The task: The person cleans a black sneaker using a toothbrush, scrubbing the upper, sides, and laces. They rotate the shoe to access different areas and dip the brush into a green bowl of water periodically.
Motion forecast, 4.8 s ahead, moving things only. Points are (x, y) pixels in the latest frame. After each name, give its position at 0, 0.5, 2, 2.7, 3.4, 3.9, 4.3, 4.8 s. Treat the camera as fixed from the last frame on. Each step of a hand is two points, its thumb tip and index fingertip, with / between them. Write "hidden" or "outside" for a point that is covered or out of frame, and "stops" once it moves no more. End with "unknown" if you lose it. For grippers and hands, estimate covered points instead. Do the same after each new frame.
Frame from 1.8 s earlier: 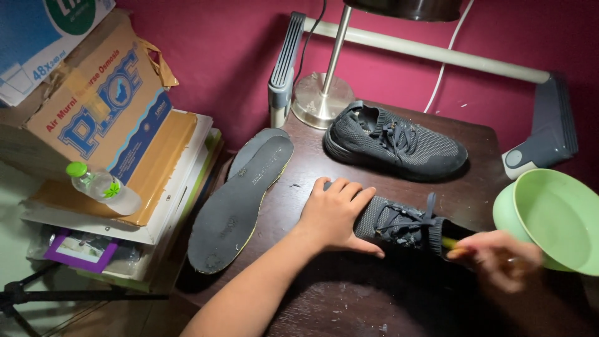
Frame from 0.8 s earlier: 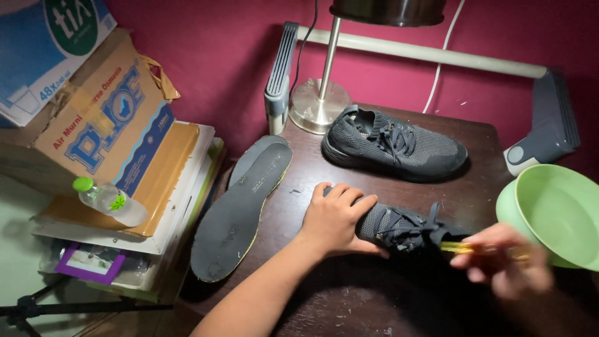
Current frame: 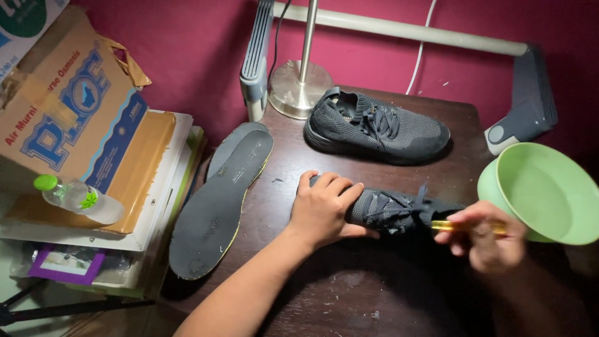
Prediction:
yellow toothbrush: (447, 226) (431, 237) hidden (481, 215) (440, 217) (519, 221) (487, 211) (490, 224)
left hand: (377, 238)/(358, 190) (374, 235)/(352, 189) (372, 239)/(353, 175) (376, 228)/(352, 177) (373, 229)/(354, 178) (372, 236)/(353, 177) (367, 250)/(354, 177) (369, 234)/(354, 183)
right hand: (486, 210)/(472, 218) (469, 268)/(453, 252) unknown

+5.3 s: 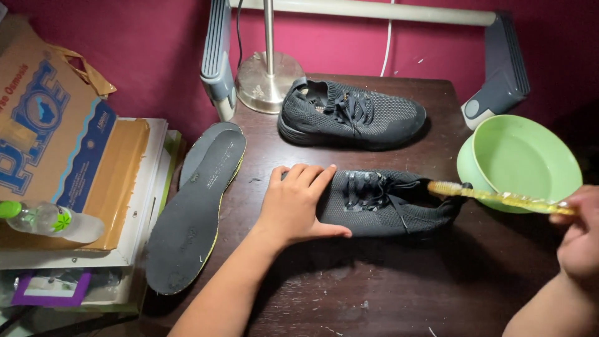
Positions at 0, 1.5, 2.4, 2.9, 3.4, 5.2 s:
black knit sneaker: (373, 203) (369, 205) (370, 195) (368, 200) (364, 197) (345, 223)
yellow toothbrush: (510, 199) (447, 216) (502, 202) (419, 229) (439, 248) (485, 208)
left hand: (350, 238)/(331, 169) (353, 236)/(339, 186) (348, 212)/(336, 169) (368, 249)/(369, 184) (357, 231)/(363, 182) (339, 232)/(311, 207)
right hand: (560, 219)/(551, 201) (497, 223)/(485, 230) (571, 199)/(560, 202) (432, 237)/(417, 225) (466, 262)/(456, 260) (514, 205)/(505, 208)

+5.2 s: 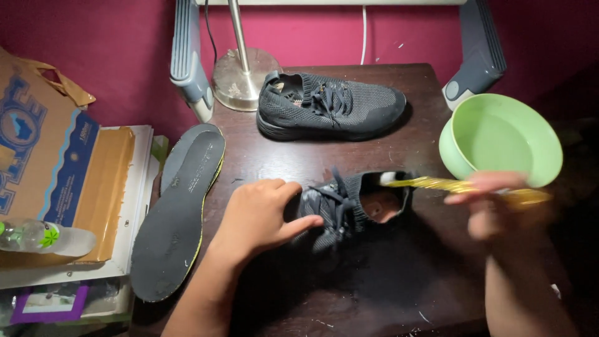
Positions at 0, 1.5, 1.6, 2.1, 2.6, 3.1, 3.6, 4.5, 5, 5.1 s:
black knit sneaker: (328, 213) (359, 258) (355, 257) (356, 260) (345, 258) (338, 263) (332, 267) (330, 266) (327, 267) (326, 267)
yellow toothbrush: (463, 187) (473, 218) (455, 205) (436, 212) (429, 224) (446, 231) (414, 259) (428, 261) (379, 197) (349, 241)
left hand: (322, 223)/(293, 201) (346, 261)/(368, 202) (348, 230)/(368, 205) (330, 210)/(333, 162) (317, 187)/(326, 165) (308, 192)/(326, 167) (299, 197)/(323, 157) (300, 197)/(325, 156) (299, 190)/(322, 155) (300, 189)/(324, 155)
right hand: (490, 182)/(483, 185) (488, 225)/(496, 216) (467, 206)/(467, 204) (475, 224)/(459, 211) (456, 235)/(456, 232) (497, 270)/(495, 254) (433, 262)/(430, 254) (469, 275)/(469, 259) (372, 197)/(375, 192) (343, 247)/(343, 235)

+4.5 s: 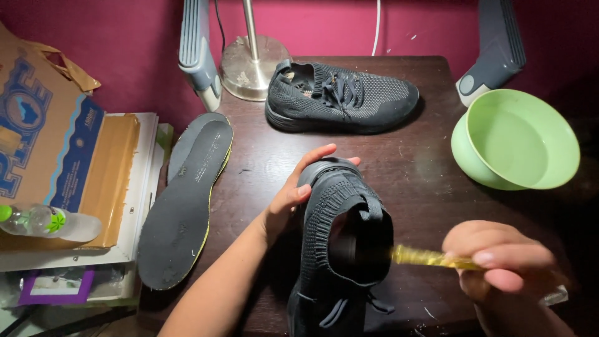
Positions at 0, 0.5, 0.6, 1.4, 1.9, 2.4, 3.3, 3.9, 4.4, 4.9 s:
black knit sneaker: (339, 262) (335, 263) (333, 262) (334, 253) (335, 248) (335, 242) (336, 242) (337, 255) (335, 260) (334, 261)
yellow toothbrush: (440, 260) (395, 195) (362, 239) (380, 153) (556, 169) (577, 152) (396, 150) (363, 232) (365, 207) (371, 195)
left hand: (310, 192)/(335, 149) (309, 185)/(332, 149) (310, 184)/(334, 149) (301, 176)/(322, 144) (301, 169)/(321, 139) (300, 163)/(317, 139) (303, 162)/(320, 138) (302, 174)/(325, 145) (297, 177)/(318, 149) (296, 179)/(318, 150)
right hand: (484, 276)/(483, 260) (388, 194)/(391, 189) (356, 245)/(356, 232) (378, 161)/(389, 150) outside (597, 150)/(594, 147) (400, 146)/(402, 156) (369, 230)/(376, 222) (368, 207)/(376, 205) (378, 192)/(379, 190)

